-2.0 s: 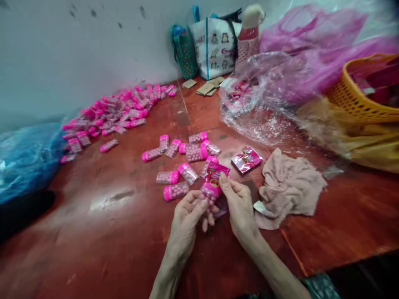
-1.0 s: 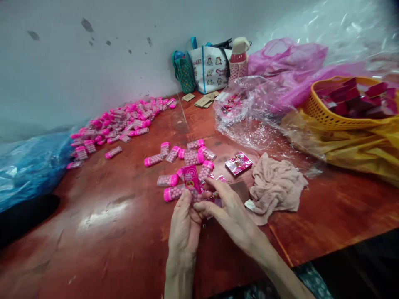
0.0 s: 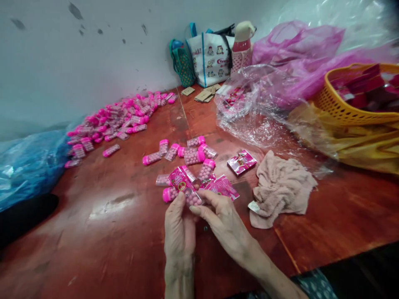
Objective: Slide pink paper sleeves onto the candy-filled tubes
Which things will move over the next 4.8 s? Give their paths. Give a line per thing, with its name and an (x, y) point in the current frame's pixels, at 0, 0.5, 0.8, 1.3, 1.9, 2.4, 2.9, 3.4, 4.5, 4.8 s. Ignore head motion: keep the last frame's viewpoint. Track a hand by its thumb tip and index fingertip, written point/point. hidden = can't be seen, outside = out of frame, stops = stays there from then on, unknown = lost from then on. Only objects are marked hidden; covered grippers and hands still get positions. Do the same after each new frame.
clear candy tube with pink cap: (192, 196) (194, 193) (192, 192) (178, 212) (159, 219) hidden hidden hidden hidden hidden
pink printed sleeve: (181, 180) (185, 183) (185, 184) (172, 209) (153, 216) hidden hidden hidden hidden hidden
pink printed sleeve: hidden hidden hidden (210, 203) (210, 203) (210, 203) (210, 203) (212, 194) (210, 198) (208, 206)
left hand: (186, 192)/(188, 192) (194, 197)/(197, 198) (196, 198)/(196, 198) (175, 213)/(160, 200) (153, 217)/(141, 212) unknown
right hand: (195, 208)/(191, 201) (192, 195)/(195, 200) (193, 196)/(194, 201) (180, 221)/(179, 221) (169, 232)/(168, 231) (228, 209)/(216, 199) (275, 170)/(278, 177) (221, 194)/(225, 194) (209, 204)/(209, 203) (210, 205)/(210, 221)

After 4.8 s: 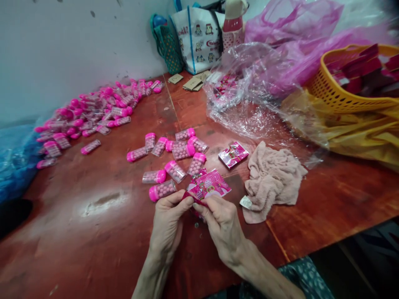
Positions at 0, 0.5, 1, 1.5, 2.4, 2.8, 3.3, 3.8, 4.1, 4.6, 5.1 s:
pink printed sleeve: (197, 204) (197, 212) (198, 202) (188, 204) (129, 228) (138, 223) (143, 216) (150, 218) (154, 223) (150, 214) (152, 208)
clear candy tube with pink cap: (162, 190) (162, 190) (162, 190) (162, 190) (165, 199) (171, 205) (186, 218) (182, 219) (179, 226) (176, 226) (174, 223)
left hand: (196, 198)/(196, 197) (197, 198)/(195, 201) (189, 192)/(189, 200) (180, 202)/(173, 195) (118, 222)/(112, 223) (129, 216)/(124, 217) (134, 210)/(132, 212) (142, 211)/(144, 210) (146, 212)/(149, 210) (157, 211)/(153, 201) (159, 216)/(170, 208)
right hand: (199, 203)/(200, 220) (199, 204)/(200, 226) (211, 194)/(212, 217) (200, 201)/(204, 222) (172, 208)/(162, 200) (174, 209)/(174, 208) (178, 223)/(185, 207) (174, 227)/(177, 210) (168, 237)/(167, 225) (170, 235)/(166, 223) (169, 234)/(169, 233)

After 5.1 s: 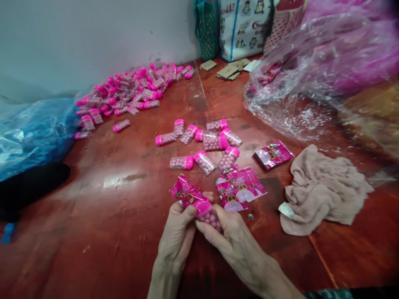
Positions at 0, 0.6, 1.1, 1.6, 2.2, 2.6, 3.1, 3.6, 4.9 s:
pink printed sleeve: (188, 195) (192, 202) (188, 191) (192, 184) (198, 179) (213, 185) (220, 186) (232, 199) (233, 182)
clear candy tube with pink cap: (209, 215) (210, 220) (209, 210) (206, 204) (210, 203) (213, 211) (214, 209) (219, 214) (225, 209)
left hand: (198, 205)/(204, 199) (198, 214)/(211, 204) (201, 202)/(207, 194) (196, 197)/(207, 192) (202, 199)/(209, 189) (211, 205)/(217, 200) (218, 207)/(219, 209) (229, 220)/(227, 217) (231, 212)/(228, 205)
right hand: (203, 225)/(200, 223) (203, 229)/(204, 243) (202, 221)/(204, 222) (203, 210)/(201, 220) (205, 207)/(201, 209) (215, 198)/(217, 203) (217, 200)/(213, 206) (216, 199)/(224, 211) (239, 193)/(225, 213)

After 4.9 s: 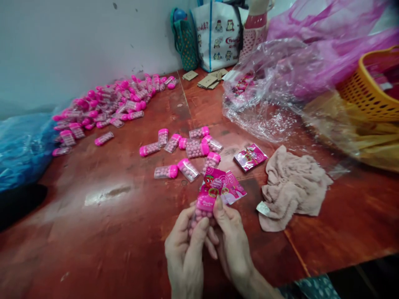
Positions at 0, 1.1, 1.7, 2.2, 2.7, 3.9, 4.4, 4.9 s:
pink printed sleeve: (211, 189) (218, 184) (226, 188) (216, 183) (223, 188) (205, 205) hidden hidden
clear candy tube with pink cap: (201, 216) (209, 210) (213, 215) (209, 213) (213, 215) (208, 220) hidden hidden
left hand: (208, 218)/(206, 211) (215, 208)/(212, 201) (226, 212)/(211, 195) (209, 205)/(203, 191) (223, 213)/(211, 197) (206, 213)/(213, 215) unknown
right hand: (215, 199)/(204, 220) (212, 197)/(209, 203) (212, 198)/(209, 209) (215, 196)/(211, 213) (217, 197)/(213, 206) (211, 239)/(210, 221) (229, 229)/(223, 209) (286, 189)/(279, 192)

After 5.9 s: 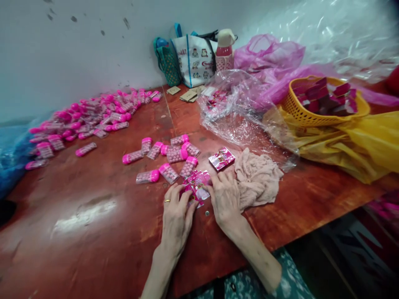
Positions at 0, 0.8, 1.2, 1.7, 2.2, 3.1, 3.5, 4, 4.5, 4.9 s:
pink printed sleeve: (197, 192) (188, 196) (184, 200) (177, 203) (175, 208) (181, 211) (181, 215) (177, 215) (168, 215) (141, 225)
left hand: (194, 201)/(195, 193) (187, 191)/(187, 184) (189, 198)/(188, 197) (178, 202)/(178, 198) (175, 207)/(173, 198) (170, 211)/(165, 207) (168, 215)/(166, 221) (170, 212)/(180, 206) (163, 216)/(165, 214) (130, 219)/(130, 219)
right hand: (208, 183)/(207, 185) (197, 192)/(192, 189) (193, 199)/(192, 213) (184, 207)/(185, 208) (185, 211)/(183, 226) (188, 205)/(184, 216) (184, 211)/(183, 217) (185, 212)/(180, 214) (177, 217)/(178, 228) (171, 173)/(174, 175)

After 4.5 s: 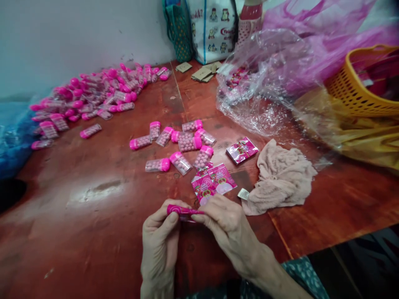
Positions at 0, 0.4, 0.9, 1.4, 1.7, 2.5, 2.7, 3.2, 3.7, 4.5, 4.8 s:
pink printed sleeve: (185, 213) (154, 220) (150, 206) (159, 205) (161, 205) (164, 206) (163, 208) (160, 207) (161, 209) (166, 210) (167, 209)
clear candy tube with pink cap: (181, 163) (179, 163) (187, 194) (189, 200) (188, 205) (191, 210) (189, 211) (186, 204) (182, 209) (191, 201) (189, 206)
left hand: (179, 213)/(181, 210) (141, 212)/(141, 212) (138, 205)/(138, 207) (148, 201)/(151, 199) (150, 202)/(153, 201) (157, 203)/(163, 202) (163, 204)/(163, 201) (160, 203)/(162, 200) (158, 202)/(166, 198) (178, 209)/(178, 203) (173, 205)/(176, 198)
right hand: (195, 215)/(196, 227) (185, 163)/(188, 166) (185, 189)/(188, 192) (187, 205)/(190, 202) (186, 211)/(186, 208) (188, 210)/(188, 213) (189, 213)/(183, 209) (187, 211)/(182, 198) (187, 214)/(174, 209) (193, 205)/(185, 197) (194, 211)/(186, 206)

